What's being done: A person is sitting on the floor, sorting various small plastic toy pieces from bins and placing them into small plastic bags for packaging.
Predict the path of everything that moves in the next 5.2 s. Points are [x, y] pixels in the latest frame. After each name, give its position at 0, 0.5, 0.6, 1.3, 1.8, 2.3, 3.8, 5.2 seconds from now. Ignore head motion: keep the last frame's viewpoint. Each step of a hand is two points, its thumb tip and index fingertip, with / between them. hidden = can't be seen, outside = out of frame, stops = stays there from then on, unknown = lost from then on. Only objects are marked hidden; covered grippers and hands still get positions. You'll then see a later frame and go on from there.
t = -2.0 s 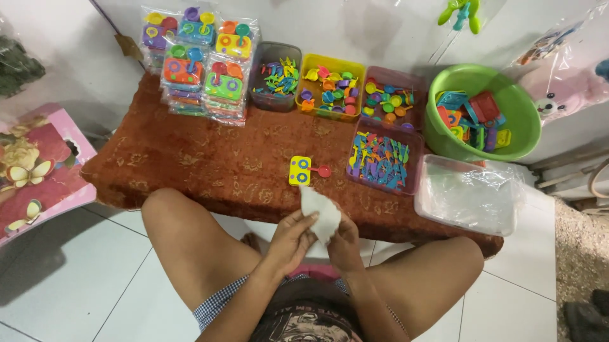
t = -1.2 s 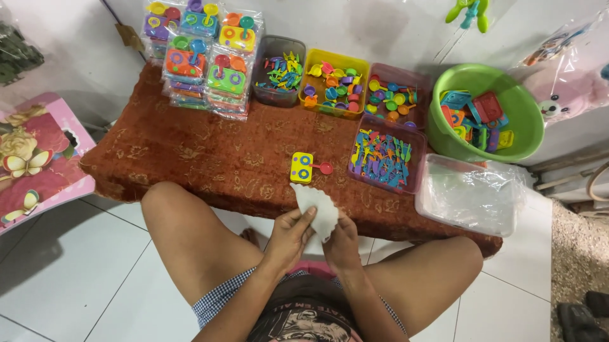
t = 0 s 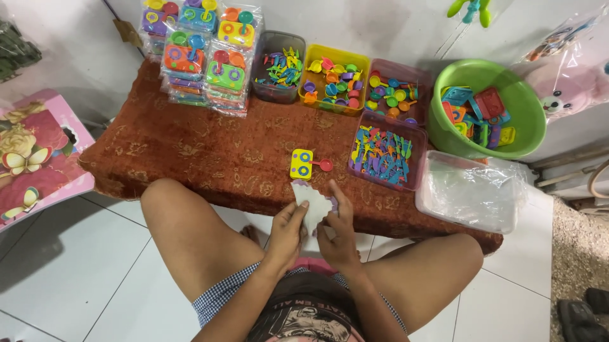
right hand: [319, 221]/[319, 226] [318, 220]/[310, 214] [317, 218]/[312, 214] [328, 212]/[321, 219] [332, 210]/[319, 216] [320, 217]/[322, 224] [326, 215]/[321, 214] [323, 220]/[317, 212]

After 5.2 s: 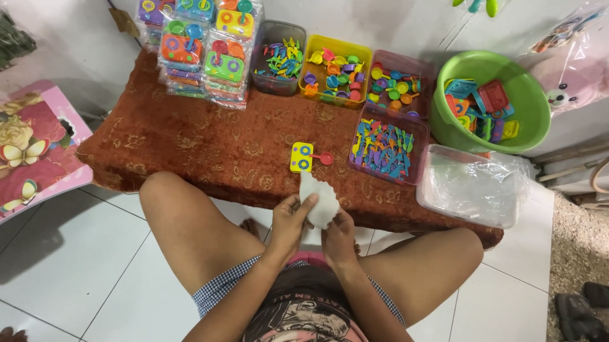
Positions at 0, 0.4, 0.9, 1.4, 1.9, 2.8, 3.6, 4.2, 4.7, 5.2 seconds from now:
purple and white cloth: [320, 199] [312, 199] [315, 196] [307, 191] [291, 173] [275, 141] [254, 144] [261, 140] [285, 159] [304, 168]
left hand: [316, 197]/[315, 200] [309, 198]/[314, 200] [309, 202]/[313, 199] [300, 189]/[307, 189] [283, 174]/[293, 169] [239, 137]/[257, 130] [250, 153]/[257, 146] [246, 139]/[265, 131] [280, 157]/[295, 162] [297, 164]/[312, 163]
right hand: [323, 213]/[316, 205] [319, 213]/[320, 220] [321, 206]/[316, 202] [314, 210]/[311, 204] [296, 189]/[300, 176] [313, 147]/[318, 138] [292, 69]/[290, 48] [273, 134]/[270, 125] [291, 173]/[288, 161] [312, 182]/[306, 175]

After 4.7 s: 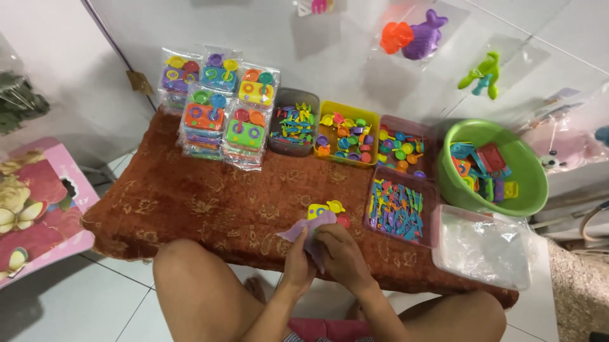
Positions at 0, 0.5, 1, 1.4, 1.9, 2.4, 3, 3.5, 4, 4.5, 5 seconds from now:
purple and white cloth: [310, 234] [331, 245] [334, 246] [331, 253] [330, 247] [330, 248] [327, 249] [326, 247] [327, 250] [328, 250] [324, 247]
left hand: [303, 230]/[318, 235] [322, 239]/[335, 237] [327, 239]/[338, 252] [323, 248]/[339, 246] [322, 244]/[331, 257] [325, 247]/[335, 258] [325, 249]/[340, 247] [323, 247]/[334, 260] [320, 249]/[331, 258] [319, 247]/[332, 252] [317, 248]/[336, 240]
right hand: [318, 251]/[315, 239] [341, 262]/[335, 254] [342, 265]/[338, 254] [344, 267]/[339, 256] [336, 264]/[333, 252] [339, 270]/[335, 255] [338, 268]/[335, 256] [334, 272]/[333, 264] [335, 267]/[331, 259] [339, 257]/[336, 247] [341, 256]/[338, 247]

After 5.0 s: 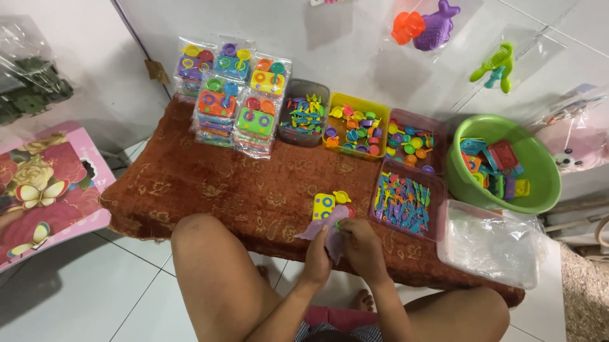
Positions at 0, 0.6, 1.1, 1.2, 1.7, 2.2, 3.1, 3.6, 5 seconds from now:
purple and white cloth: [328, 230] [308, 196] [253, 105] [253, 104] [251, 102] [264, 116] [341, 260] [330, 265] [334, 277]
green toy utensil: [337, 226] [352, 201] [332, 199] stops
red toy utensil: hidden hidden hidden hidden hidden [327, 93] [330, 193] [332, 268] hidden
left hand: [322, 230]/[341, 224] [288, 186]/[302, 181] [223, 99]/[235, 91] [224, 98]/[237, 89] [227, 96]/[238, 89] [244, 102]/[256, 102] [330, 255]/[344, 252] [319, 264]/[336, 258] [320, 270]/[338, 268]
right hand: [345, 238]/[342, 229] [354, 201]/[360, 200] [323, 157]/[323, 152] [310, 128]/[308, 123] [290, 99]/[291, 103] [319, 92]/[318, 93] [351, 277]/[345, 267] [339, 286]/[334, 275] [344, 294]/[339, 283]

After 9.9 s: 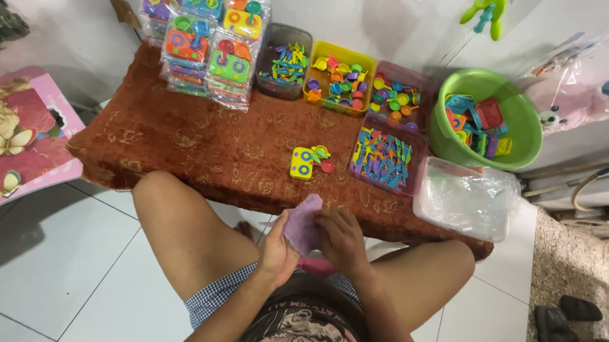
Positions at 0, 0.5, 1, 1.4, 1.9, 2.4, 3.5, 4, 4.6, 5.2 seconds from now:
purple and white cloth: [302, 224] [299, 223] [294, 220] [298, 219] [303, 221] [304, 221] [294, 210] [287, 204] [320, 197] [321, 178]
red toy utensil: hidden hidden [323, 201] [326, 161] [324, 162] [324, 162] [324, 162] [324, 162] hidden hidden
bunch of blue toy utensils: hidden hidden hidden hidden hidden hidden [312, 207] [320, 199] [328, 191] [332, 174]
left hand: [285, 214]/[309, 210] [283, 214]/[305, 208] [279, 213]/[298, 206] [280, 210]/[293, 204] [285, 210]/[300, 206] [286, 211]/[302, 206] [294, 219]/[313, 224] [295, 227]/[303, 231] [315, 192]/[312, 196] [324, 175]/[325, 183]
right hand: [321, 231]/[316, 220] [312, 226]/[307, 219] [320, 208]/[321, 199] [320, 186]/[323, 174] [393, 160]/[399, 151] [395, 168]/[396, 163] [318, 222]/[320, 222] [326, 223]/[334, 226] [371, 205]/[366, 200] [353, 176]/[350, 167]

